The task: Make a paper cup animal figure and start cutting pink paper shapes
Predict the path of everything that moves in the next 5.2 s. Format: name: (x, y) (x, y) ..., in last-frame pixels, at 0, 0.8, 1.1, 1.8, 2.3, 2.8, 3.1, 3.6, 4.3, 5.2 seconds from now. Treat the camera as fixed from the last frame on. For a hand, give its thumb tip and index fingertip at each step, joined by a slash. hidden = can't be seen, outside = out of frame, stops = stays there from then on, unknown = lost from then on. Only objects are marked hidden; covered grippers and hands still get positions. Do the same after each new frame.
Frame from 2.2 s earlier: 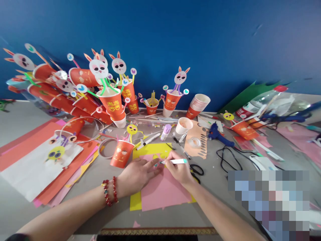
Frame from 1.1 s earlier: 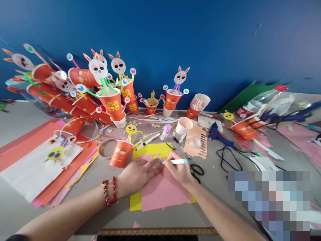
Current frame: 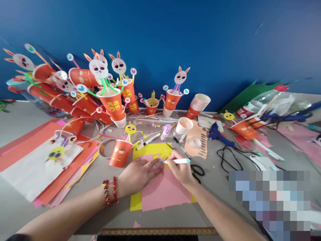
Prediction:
white marker with teal end: (178, 161) (177, 161) (178, 161) (182, 158) (188, 153) (192, 167) (184, 168) (179, 172) (151, 124) (151, 127)
left hand: (151, 174)/(163, 167) (150, 175)/(163, 168) (151, 175)/(163, 167) (150, 175)/(163, 168) (147, 172)/(163, 166) (151, 162)/(158, 153) (155, 163)/(162, 149) (158, 157)/(164, 149) (143, 133)/(143, 132) (203, 186)/(192, 191)
right hand: (169, 159)/(172, 164) (169, 158)/(172, 164) (169, 158)/(172, 164) (172, 153)/(174, 157) (180, 149)/(179, 148) (190, 162)/(187, 168) (179, 163)/(176, 171) (172, 165)/(169, 176) (190, 146)/(182, 145) (220, 150)/(211, 162)

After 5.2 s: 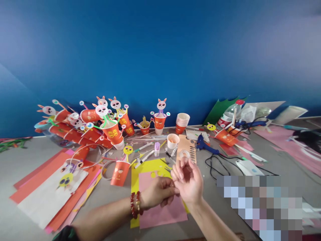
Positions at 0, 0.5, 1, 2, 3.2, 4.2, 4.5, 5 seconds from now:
pink paper sheet with teal hearts: (162, 204) (162, 204) (162, 204) (163, 209) (157, 185) (142, 179) (147, 182) (149, 188)
black-handled scissors: (182, 179) (182, 179) (179, 179) (185, 185) (177, 166) (176, 190) (168, 193) (164, 190)
right hand: (188, 157)/(184, 167) (193, 181)/(194, 182) (191, 185)/(190, 184) (183, 195)/(184, 194) (170, 172)/(176, 171) (182, 199)/(181, 200) (177, 205)/(175, 205) (170, 201)/(171, 203)

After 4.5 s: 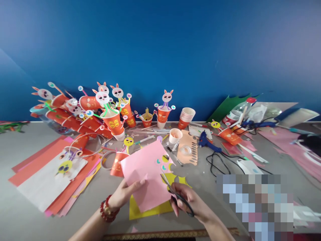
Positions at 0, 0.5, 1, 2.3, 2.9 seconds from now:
pink paper sheet with teal hearts: (147, 175) (149, 181) (147, 181) (142, 187) (143, 190)
black-handled scissors: (173, 191) (168, 189) (167, 188) (183, 189) (182, 189)
left hand: (143, 180)/(145, 177) (144, 182)/(145, 182) (143, 182)/(145, 181) (138, 186)/(140, 182) (139, 188)/(142, 181)
right hand: (179, 202)/(175, 201) (172, 197)/(171, 198) (168, 195)/(172, 197) (187, 200)/(189, 194) (183, 201)/(188, 193)

